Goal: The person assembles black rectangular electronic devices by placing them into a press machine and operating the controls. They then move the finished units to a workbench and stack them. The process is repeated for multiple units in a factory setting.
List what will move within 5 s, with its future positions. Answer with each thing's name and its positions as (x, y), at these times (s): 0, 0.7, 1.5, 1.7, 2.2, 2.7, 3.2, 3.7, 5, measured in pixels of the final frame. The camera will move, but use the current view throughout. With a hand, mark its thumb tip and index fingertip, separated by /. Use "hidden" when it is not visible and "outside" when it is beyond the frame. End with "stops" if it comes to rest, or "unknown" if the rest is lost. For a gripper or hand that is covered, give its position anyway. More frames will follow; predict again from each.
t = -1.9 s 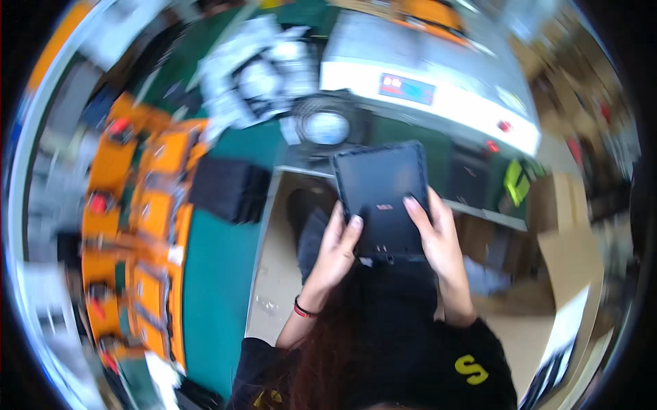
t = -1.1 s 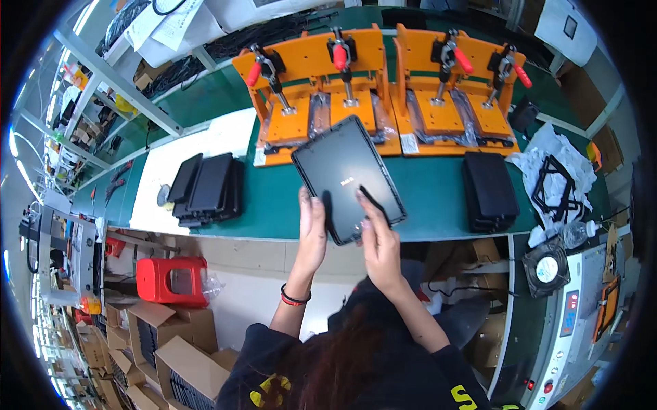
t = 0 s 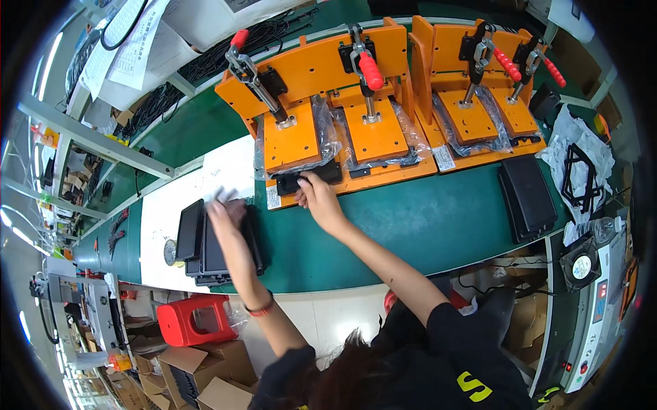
black tablet back shell: hidden hidden (298, 205) (357, 232) (416, 235) (434, 240) (534, 203) (556, 198) (526, 189)
left hand: (209, 207)/(216, 191) (256, 161)/(260, 163) (242, 124)/(260, 114) (222, 142)/(243, 153) (141, 59)/(176, 31) (368, 135)/(362, 103) (529, 131)/(519, 122) (495, 99)/(541, 100) (537, 132)/(513, 125)
right hand: (298, 186)/(295, 179) (291, 174)/(288, 177) (296, 231)/(294, 232) (353, 273)/(347, 272) (415, 277)/(409, 274) (434, 282)/(430, 278) (529, 250)/(522, 248) (558, 253)/(575, 239) (533, 218)/(536, 229)

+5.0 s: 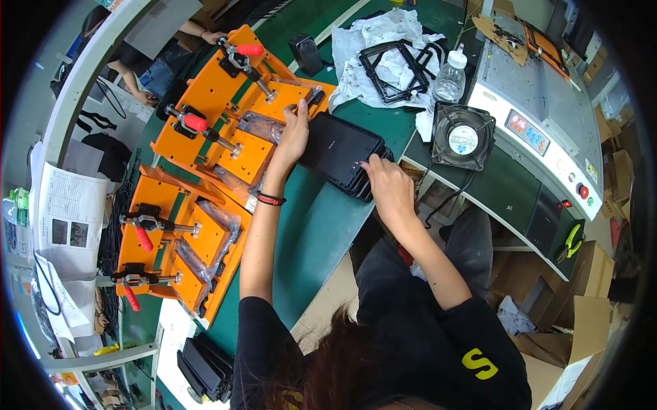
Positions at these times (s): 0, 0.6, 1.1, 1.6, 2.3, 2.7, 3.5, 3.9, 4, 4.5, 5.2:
black tablet back shell: (340, 150) (373, 156) stops
black rectangular plastic frame: hidden hidden outside hidden (559, 215) (531, 223) (530, 205) stops
left hand: (302, 99)/(295, 109) (465, 184)/(467, 170) (507, 162)/(506, 158) (509, 167)/(509, 165) (514, 160)/(529, 177) (515, 166)/(522, 175) (509, 161)/(516, 170) (509, 163)/(516, 172) (510, 162)/(516, 174) (509, 161)/(512, 179) (509, 162)/(517, 171)
right hand: (364, 166)/(378, 169) (520, 209)/(549, 196) (557, 408)/outside unknown

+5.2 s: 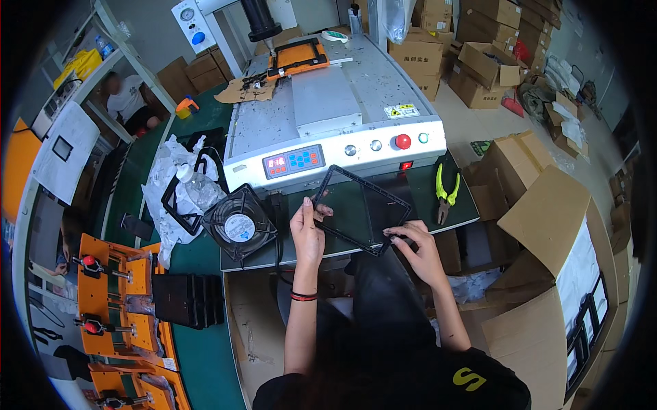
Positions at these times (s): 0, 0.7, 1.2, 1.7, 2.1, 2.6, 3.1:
black rectangular plastic frame: (361, 210) (362, 210) (361, 210) (360, 211) (366, 206) (381, 190) (384, 186)
left hand: (305, 198)/(324, 196) (306, 198)/(325, 195) (306, 198)/(325, 195) (305, 199)/(324, 195) (314, 206)/(319, 188) (338, 241)/(341, 217) (334, 230)/(314, 201)
right hand: (395, 241)/(390, 231) (395, 241)/(390, 231) (396, 242)/(390, 231) (395, 243)/(390, 232) (402, 236)/(397, 228) (413, 225)/(408, 219) (413, 225)/(409, 217)

